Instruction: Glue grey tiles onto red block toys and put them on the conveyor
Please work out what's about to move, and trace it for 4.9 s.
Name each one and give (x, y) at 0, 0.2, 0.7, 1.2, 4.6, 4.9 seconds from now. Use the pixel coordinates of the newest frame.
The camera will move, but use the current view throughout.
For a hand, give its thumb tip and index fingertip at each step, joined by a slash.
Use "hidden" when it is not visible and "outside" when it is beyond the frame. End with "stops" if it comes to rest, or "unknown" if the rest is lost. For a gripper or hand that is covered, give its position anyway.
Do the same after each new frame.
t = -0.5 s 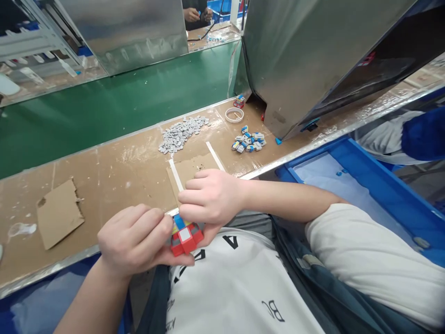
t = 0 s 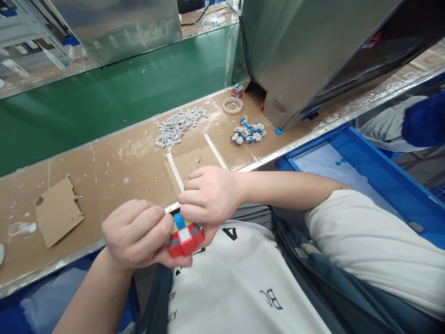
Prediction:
red block toy with blue and white top: (185, 235) (184, 236) (185, 233) (186, 240) (203, 273) (191, 231)
left hand: (189, 264)/(170, 228) (191, 259)/(172, 227) (191, 240)/(174, 226) (191, 250)/(174, 231) (188, 269)/(184, 255) (199, 249)/(180, 226)
right hand: (185, 249)/(197, 210) (184, 247)/(196, 210) (185, 246)/(197, 210) (186, 252)/(200, 214) (188, 253)/(219, 240) (195, 241)/(207, 208)

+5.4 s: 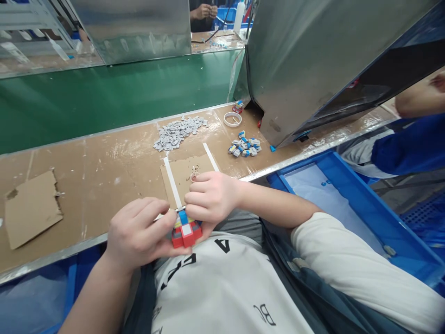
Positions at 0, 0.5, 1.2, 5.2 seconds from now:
red block toy with blue and white top: (186, 229) (154, 181) (101, 147) (100, 149)
left hand: (191, 244)/(175, 220) (167, 186)/(155, 172) (117, 146)/(99, 141) (181, 159)/(182, 157)
right hand: (189, 246)/(198, 208) (193, 182)/(204, 172) (233, 158)/(235, 152) (375, 90)/(375, 98)

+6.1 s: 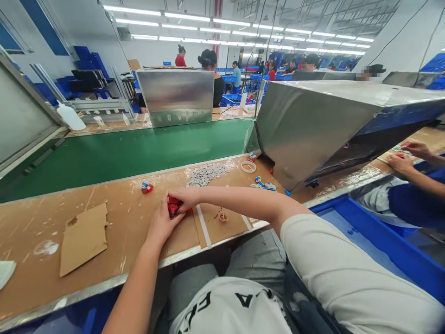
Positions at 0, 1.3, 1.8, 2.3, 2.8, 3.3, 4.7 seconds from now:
bunch of red blocks: (173, 205) (194, 194) stops
red block with blue windows: hidden (207, 186) (209, 186) (213, 188) (216, 191) stops
thin glue applicator stick: (222, 213) (225, 212) (225, 212) (226, 211) (230, 206) (227, 187) (224, 188)
left hand: (182, 212)/(168, 191) (212, 191)/(207, 182) (219, 191)/(211, 182) (221, 193)/(213, 184) (222, 196)/(216, 186) stops
right hand: (180, 213)/(168, 202) (222, 207)/(232, 208) (221, 207)/(230, 209) (221, 207)/(232, 208) (228, 195)/(235, 202) (231, 180)/(236, 191) (224, 183)/(234, 191)

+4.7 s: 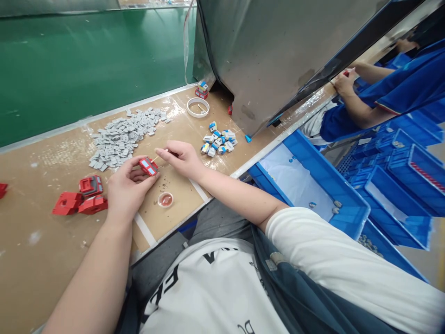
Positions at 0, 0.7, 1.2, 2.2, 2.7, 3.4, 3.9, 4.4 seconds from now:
red block with blue windows: (148, 167) (127, 165) (117, 167) (96, 154) (96, 156) (103, 154) (106, 151) (109, 154)
thin glue applicator stick: (156, 158) (164, 196) stops
left hand: (160, 174)/(149, 158) (143, 173)/(133, 152) (123, 176)/(128, 152) (103, 162)/(96, 138) (104, 166)/(104, 139) (116, 160)/(105, 138) (124, 154)/(104, 140) (127, 155)/(108, 145)
right hand: (154, 150)/(174, 159) (155, 202)/(178, 194) (138, 139)/(141, 144) (127, 160)/(123, 157) (132, 157)/(133, 157) (121, 135)/(121, 135) (116, 145)/(120, 142) (120, 135)/(126, 141)

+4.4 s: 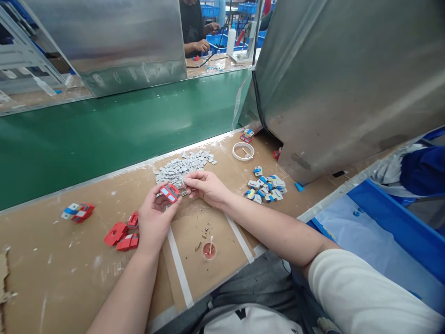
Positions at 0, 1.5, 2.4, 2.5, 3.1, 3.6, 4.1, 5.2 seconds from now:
small grey tile: (185, 184) (180, 190) hidden hidden (181, 193) (179, 193) (178, 192) (171, 196)
left hand: (183, 197)/(169, 183) (183, 201)/(175, 185) (178, 200)/(175, 184) (178, 201)/(176, 184) (186, 203)/(175, 183) (187, 204)/(174, 183) (190, 205)/(174, 181) (175, 203)/(171, 188)
right hand: (184, 181)/(183, 182) (179, 192)/(184, 195) (177, 192)/(182, 196) (176, 192)/(180, 194) (179, 196)/(185, 199) (177, 195)/(180, 199) (178, 196)/(181, 199) (174, 202)/(175, 200)

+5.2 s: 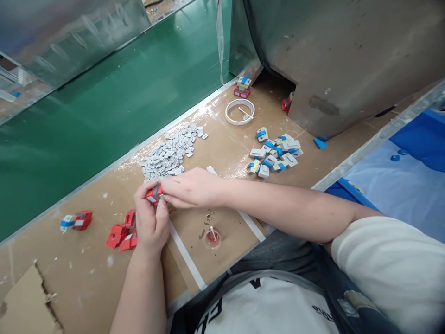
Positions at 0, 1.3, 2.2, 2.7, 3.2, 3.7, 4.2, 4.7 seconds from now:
red block with blue windows: (154, 194) (160, 196) (160, 193) (177, 196) (184, 196) (185, 198) (188, 198) (189, 197)
thin glue applicator stick: (213, 233) (213, 233) (213, 231) (207, 225) (209, 225) (211, 224) (194, 189) (194, 190)
left hand: (163, 199)/(155, 182) (168, 199)/(160, 188) (176, 198)/(162, 184) (195, 204)/(182, 183) (199, 206)/(190, 182) (202, 205)/(193, 184) stops
right hand: (161, 198)/(166, 194) (160, 204)/(171, 198) (211, 239)/(231, 228) (202, 238)/(219, 223) (205, 242)/(220, 237) (198, 219)/(224, 219) (187, 185)/(209, 192) (190, 184)/(211, 191)

